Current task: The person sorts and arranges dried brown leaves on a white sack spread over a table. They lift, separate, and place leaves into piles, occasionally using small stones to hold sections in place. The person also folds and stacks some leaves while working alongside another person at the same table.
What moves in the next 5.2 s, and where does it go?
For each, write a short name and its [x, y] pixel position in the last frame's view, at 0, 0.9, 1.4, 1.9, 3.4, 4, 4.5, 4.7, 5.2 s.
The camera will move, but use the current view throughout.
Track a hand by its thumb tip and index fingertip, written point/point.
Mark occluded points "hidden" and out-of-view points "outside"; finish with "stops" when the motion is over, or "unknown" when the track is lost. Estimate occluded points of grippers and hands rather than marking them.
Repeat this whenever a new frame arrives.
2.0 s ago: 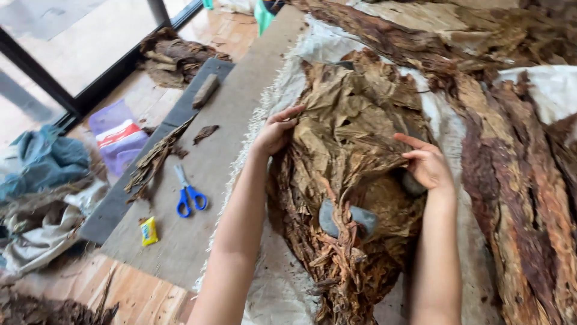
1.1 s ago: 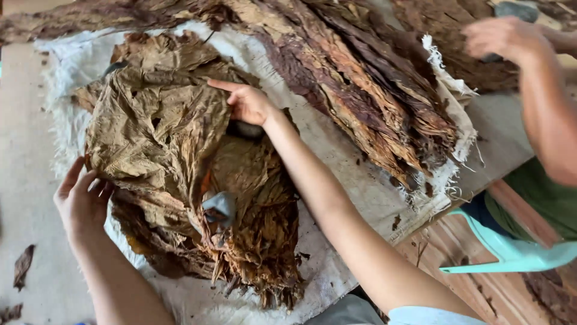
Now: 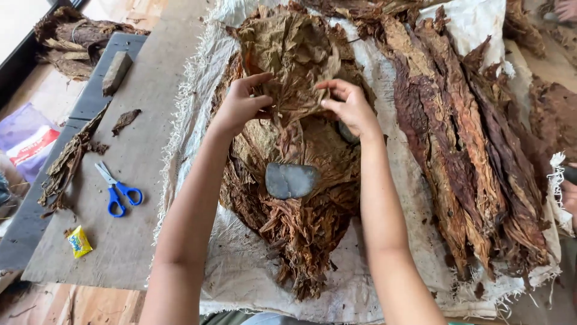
large blue-gray stone: [290, 181] [290, 181] [290, 181] [290, 181] [297, 167] [350, 97] [310, 144] [303, 157] [295, 169]
broad tan leaf: [290, 63] [305, 90] [297, 96] [300, 84] [291, 69] [292, 88] [292, 85] [290, 88] [282, 86]
left hand: [272, 101]/[272, 77] [259, 92]/[264, 74] [266, 95]/[263, 87] [267, 95]/[277, 76] [312, 110]/[285, 77] [346, 168]/[315, 128] [292, 167]/[285, 135] [286, 179]/[277, 147] [271, 182]/[276, 161]
right hand: [321, 100]/[318, 79] [341, 85]/[348, 64] unknown

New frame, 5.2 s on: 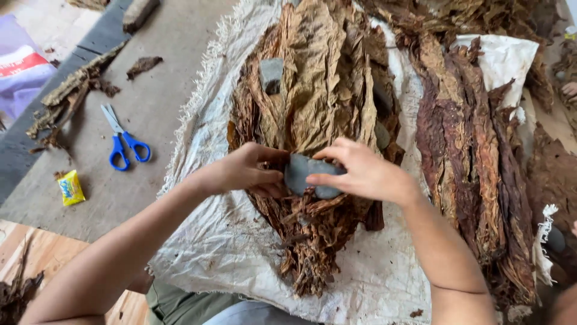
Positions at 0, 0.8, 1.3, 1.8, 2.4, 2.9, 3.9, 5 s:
broad tan leaf: [317, 81] [311, 65] [303, 74] [309, 75] [307, 81] [313, 87] [324, 63] [311, 106]
left hand: [280, 181]/[288, 159] [298, 57]/[285, 47] [275, 54]/[291, 51] [284, 63]/[290, 46] [266, 85]/[279, 50] [305, 84]/[303, 62] [335, 88]/[339, 85] [265, 104]/[268, 56]
right hand: [307, 182]/[317, 162] [304, 76]/[310, 61] [304, 80]/[316, 65] [326, 77]/[343, 69] [290, 92]/[301, 74] [319, 72]/[324, 57] [277, 105]/[267, 70] [262, 91]/[266, 54]

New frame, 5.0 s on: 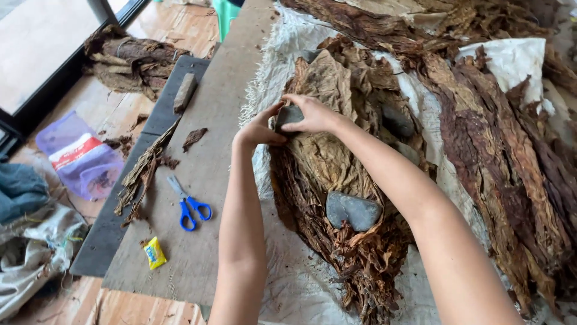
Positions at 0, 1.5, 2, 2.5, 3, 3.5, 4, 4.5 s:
round beige stone: [407, 153] hidden [432, 152] [407, 197] stops
dark oblong stone: [397, 122] hidden hidden hidden hidden [391, 122] [416, 75] [410, 136]
broad tan leaf: [329, 135] [392, 104] [359, 149] [355, 131] [371, 140] [364, 144] [369, 143] [345, 151]
left hand: [286, 142]/[283, 100] [423, 184]/[424, 187] [408, 172]/[440, 142] [391, 209]/[404, 185] [418, 107]/[392, 83] [387, 137]/[386, 122] [427, 44]/[408, 75] [415, 147]/[412, 123]
right hand: [283, 132]/[281, 100] [419, 102]/[420, 69] [410, 174]/[421, 177] [413, 174]/[407, 156] [392, 96]/[389, 101] [364, 125]/[355, 120] [410, 100]/[406, 100] [402, 118]/[405, 119]

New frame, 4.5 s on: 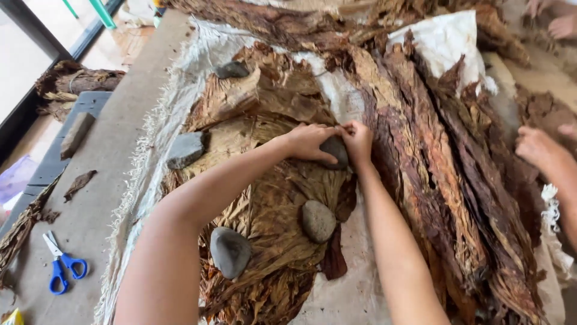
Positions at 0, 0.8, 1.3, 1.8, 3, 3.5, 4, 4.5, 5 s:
dark oblong stone: [334, 152] [322, 152] stops
dark gray wedge stone: [232, 70] [232, 70] [232, 70] hidden [254, 74] [191, 43] [254, 47] [272, 36] [267, 61]
broad tan leaf: [266, 176] [256, 156] [220, 182] [233, 180] [258, 174] [248, 135] [245, 148] [275, 152] [268, 162]
left hand: [339, 164]/[338, 135] [229, 138]/[227, 133] [237, 137]/[239, 101] [196, 97]/[200, 89] [259, 82]/[245, 70] [189, 36]/[198, 39] [266, 75]/[257, 28] [268, 52]/[264, 16] [267, 70]/[259, 42]
right hand: [335, 127]/[340, 127] [273, 61]/[297, 79] [242, 126]/[237, 113] [280, 93]/[272, 86] [275, 175]/[287, 166] [271, 42]/[265, 28] [263, 9]/outside [343, 94]/[343, 99] [331, 108]/[333, 113]

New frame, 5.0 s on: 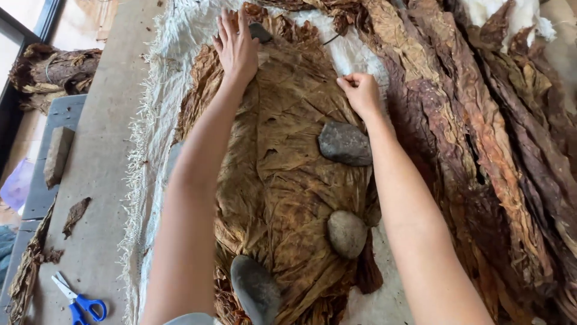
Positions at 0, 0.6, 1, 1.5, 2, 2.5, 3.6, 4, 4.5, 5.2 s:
broad tan leaf: [270, 149] [276, 161] stops
long dark brown leaf: hidden hidden hidden hidden hidden hidden [525, 146] [559, 21] [264, 168] [227, 114]
left hand: [255, 38]/[241, 4] [270, 94]/[267, 70] [278, 104]/[266, 85] unknown
right hand: [337, 79]/[339, 84] [311, 119]/[320, 95] [270, 145]/[277, 115] unknown

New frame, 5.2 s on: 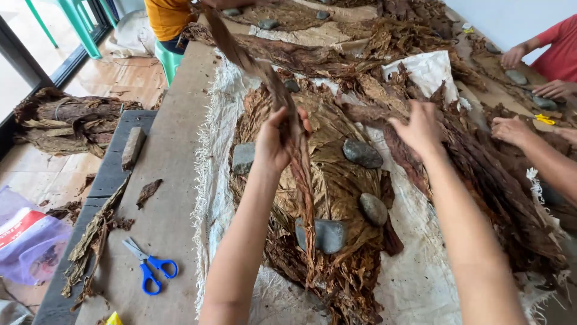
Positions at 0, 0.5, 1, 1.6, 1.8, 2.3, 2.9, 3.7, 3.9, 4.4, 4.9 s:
long dark brown leaf: [290, 126] [312, 163] [313, 155] [344, 124] [322, 126] [327, 139] [333, 157] [340, 141] [349, 137] [339, 144] [335, 143]
left hand: [283, 108]/[290, 105] [316, 144]/[315, 138] [318, 132]/[311, 127] [339, 126]/[321, 115] [327, 127]/[318, 118] [317, 146]/[298, 110] [322, 132]/[309, 127] [308, 125]/[306, 122] [306, 118]/[297, 107] [335, 133]/[322, 127] [334, 139]/[328, 132]
right hand: [389, 120]/[406, 105] [415, 125]/[409, 110] [371, 120]/[364, 127] [343, 124]/[346, 114] [321, 138]/[324, 123] [333, 131]/[331, 126] [331, 136]/[325, 118] [336, 135]/[337, 121] [350, 132]/[349, 121] [334, 143]/[339, 111] [339, 141]/[338, 117]

